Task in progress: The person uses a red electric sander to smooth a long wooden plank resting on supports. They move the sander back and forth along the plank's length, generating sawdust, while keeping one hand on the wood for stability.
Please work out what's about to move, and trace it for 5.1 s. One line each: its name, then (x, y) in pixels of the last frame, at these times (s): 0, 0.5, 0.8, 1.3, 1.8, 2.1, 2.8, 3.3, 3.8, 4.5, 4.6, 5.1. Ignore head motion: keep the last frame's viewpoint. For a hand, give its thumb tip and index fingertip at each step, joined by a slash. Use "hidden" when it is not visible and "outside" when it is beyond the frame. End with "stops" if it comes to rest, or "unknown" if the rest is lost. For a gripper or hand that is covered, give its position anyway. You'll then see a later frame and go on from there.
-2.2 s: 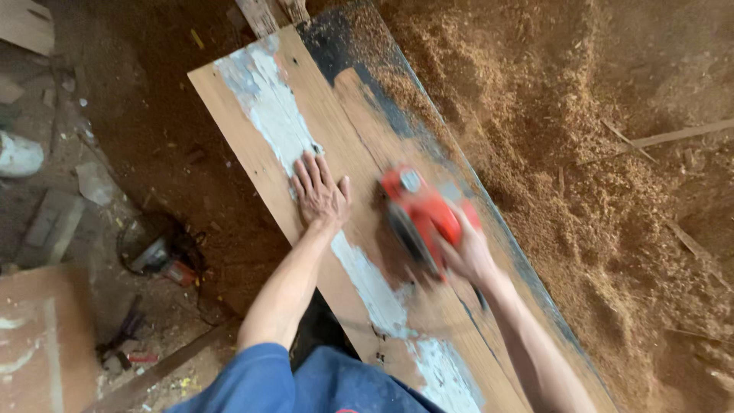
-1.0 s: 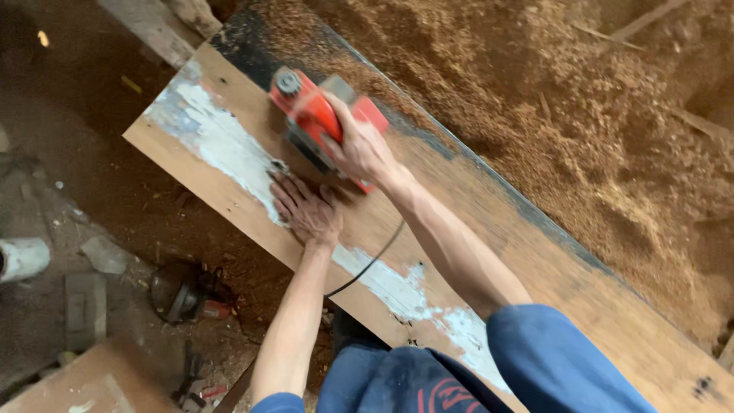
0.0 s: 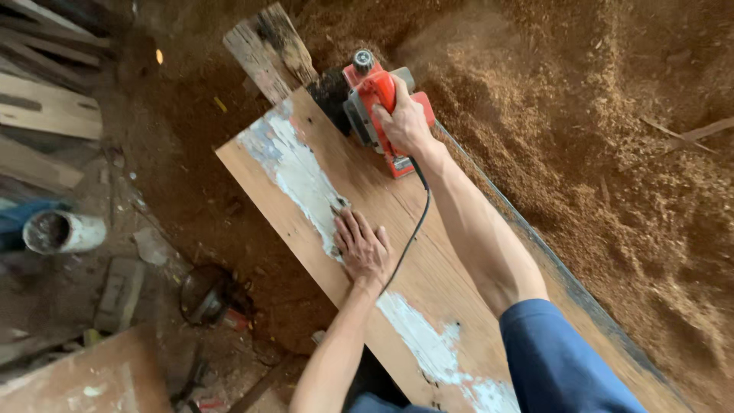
red electric planer/sander: (383, 112) (515, 330) (438, 230) (371, 131) (502, 314) (458, 188) (425, 145) (499, 289) (359, 83) (455, 243) (480, 302) (408, 121)
left hand: (383, 230)/(355, 212) (389, 228)/(362, 210) (389, 224)/(362, 207) (390, 225)/(364, 207) (361, 202)/(332, 184) (380, 192)/(351, 174) (389, 206)/(364, 191) (376, 190)/(351, 173) (384, 196)/(360, 179) (367, 181)/(341, 163) (368, 184)/(342, 166) (377, 196)/(350, 178)
right hand: (377, 106)/(390, 73) (532, 355)/(542, 316) (453, 239)/(459, 205) (370, 132)/(378, 101) (510, 341)/(525, 306) (459, 204)/(475, 170) (430, 157)/(439, 125) (513, 321)/(523, 283) (364, 87)/(372, 58) (459, 269)/(475, 235) (483, 332)/(501, 301) (408, 123)/(419, 96)

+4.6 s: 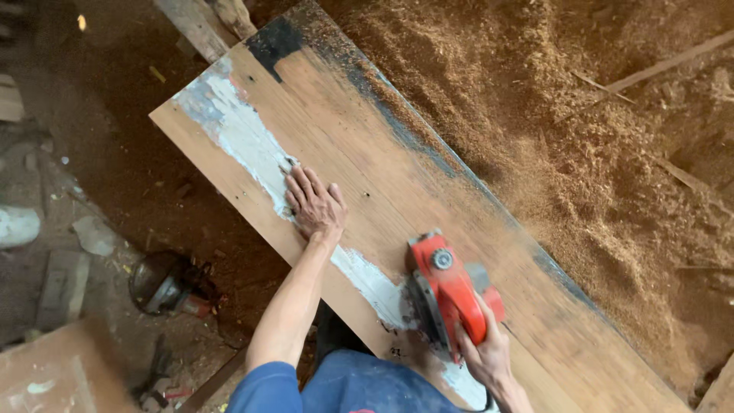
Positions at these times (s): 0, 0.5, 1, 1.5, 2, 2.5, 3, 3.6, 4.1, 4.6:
red electric planer/sander: (452, 294) (373, 122) (384, 147) (423, 241) (373, 85) (435, 228) (412, 204) (395, 191) stops
long wooden plank with paint patches: (404, 232) (404, 232) (404, 232) (404, 232) (404, 232) (404, 232) (404, 232) (427, 246) (440, 247) (401, 257)
left hand: (333, 185)/(305, 168) (343, 196)/(315, 179) (339, 189)/(311, 173) (326, 169)/(299, 152) (345, 190)/(319, 175) (342, 177)/(315, 159) (347, 223)/(329, 202) (302, 214)/(254, 213) (289, 196)/(243, 213) (298, 211)/(251, 227)
right hand: (457, 322)/(472, 290) (367, 119)/(377, 91) (381, 153)/(394, 121) (423, 265)/(442, 233) (365, 75)/(378, 50) (443, 223)/(436, 236) (410, 182)/(404, 200) (486, 156)/(488, 158) (508, 178)/(516, 187) (463, 197)/(467, 189)

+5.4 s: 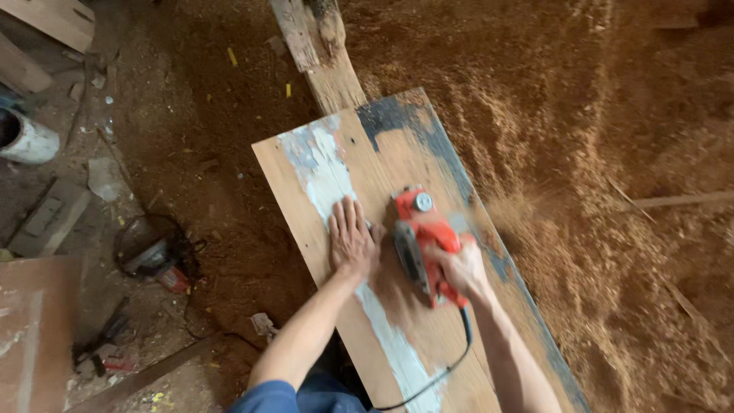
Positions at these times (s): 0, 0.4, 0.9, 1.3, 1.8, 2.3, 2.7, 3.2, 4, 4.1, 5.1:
red electric planer/sander: (431, 245) (383, 126) (461, 314) (434, 253) (358, 120) (464, 337) (399, 198) (371, 126) (433, 195) (409, 143) (509, 295)
left hand: (376, 225)/(353, 201) (379, 236)/(357, 213) (367, 236)/(344, 212) (373, 233)/(354, 208) (377, 237)/(358, 215) (369, 231)/(354, 208) (364, 228)/(351, 203) (364, 225)/(352, 207) (376, 224)/(346, 196) (374, 225)/(344, 196) (377, 201)/(348, 171)
right hand: (431, 254)/(437, 268) (376, 105)/(390, 100) (471, 335)/(476, 312) (445, 264)/(450, 247) (353, 111)/(367, 82) (477, 368)/(488, 334) (407, 206)/(418, 175) (370, 129)/(383, 95) (438, 201)/(454, 175) (412, 146)/(426, 119) (513, 316)/(537, 292)

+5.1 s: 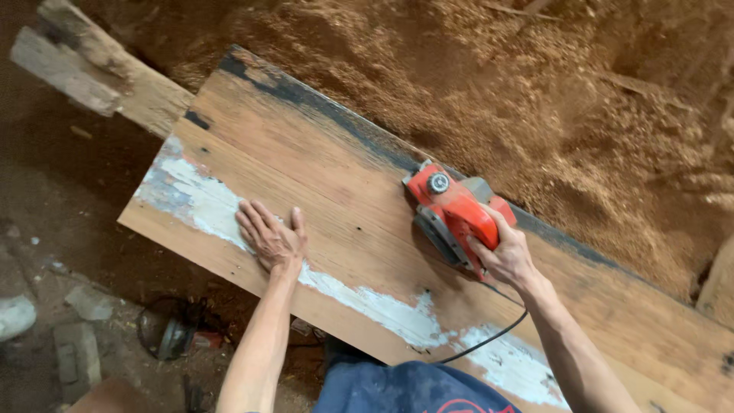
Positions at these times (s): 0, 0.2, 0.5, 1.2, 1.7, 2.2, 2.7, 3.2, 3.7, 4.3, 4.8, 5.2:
red electric planer/sander: (459, 220) (393, 163) (278, 75) (420, 250) (287, 177) (240, 156) (369, 250) (226, 157) (335, 275) (155, 190) (303, 260) (303, 278)
left hand: (296, 210)/(252, 201) (297, 211)/(252, 202) (310, 207)/(268, 200) (298, 205)/(271, 195) (315, 216)/(282, 205) (315, 218)/(294, 210) (276, 240)/(262, 242) (286, 246)/(278, 245) (239, 262)/(277, 236) (266, 271)/(304, 244) (258, 286)/(292, 259) (264, 279)/(302, 254)
right hand: (470, 238)/(479, 204) (400, 175)/(404, 139) (270, 71)/(272, 43) (439, 270)/(434, 235) (292, 178)/(286, 146) (231, 149)/(229, 122) (384, 259)/(377, 226) (210, 153)/(211, 124) (357, 286)/(345, 256) (149, 188)/(143, 157) (322, 267)/(310, 236) (327, 288)/(313, 256)

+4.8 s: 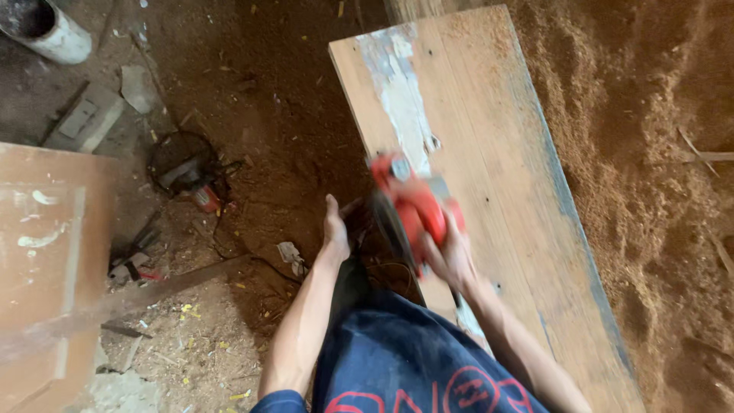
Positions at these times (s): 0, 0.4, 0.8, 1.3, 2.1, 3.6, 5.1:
red electric planer/sander: (413, 216) (402, 228) (350, 85) (453, 254) (424, 67) (448, 63) (460, 107)
left hand: (329, 199)/(364, 202) (338, 198)/(375, 206) (335, 198)/(367, 206) (374, 135)/(361, 144) (371, 137)/(361, 139) (388, 124)/(343, 104) (400, 110)/(379, 74)
right hand: (426, 234)/(436, 203) (416, 253)/(427, 220) (350, 85)/(366, 51) (458, 278)/(474, 252) (424, 76)/(448, 40) (449, 63)/(476, 35) (459, 115)/(486, 96)

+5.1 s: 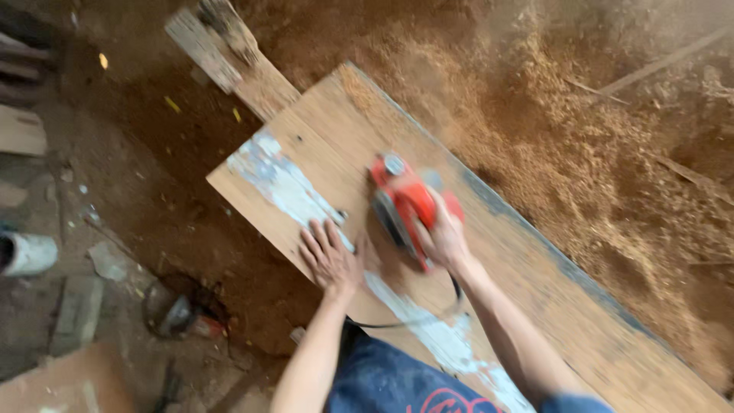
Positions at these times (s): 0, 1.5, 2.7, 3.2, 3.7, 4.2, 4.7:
red electric planer/sander: (411, 211) (441, 160) (442, 268) (423, 289) (396, 284) (430, 330) (290, 239)
left hand: (362, 236)/(324, 219) (388, 230)/(345, 209) (358, 270)/(326, 262) (336, 280)/(306, 280) (342, 291)/(344, 280) (325, 311)/(358, 283) (337, 321)/(370, 292)
right hand: (414, 218)/(425, 187) (437, 165)/(447, 134) (452, 273)/(448, 248) (433, 294)/(432, 262) (406, 283)/(391, 263) (445, 339)/(437, 302) (283, 240)/(282, 209)

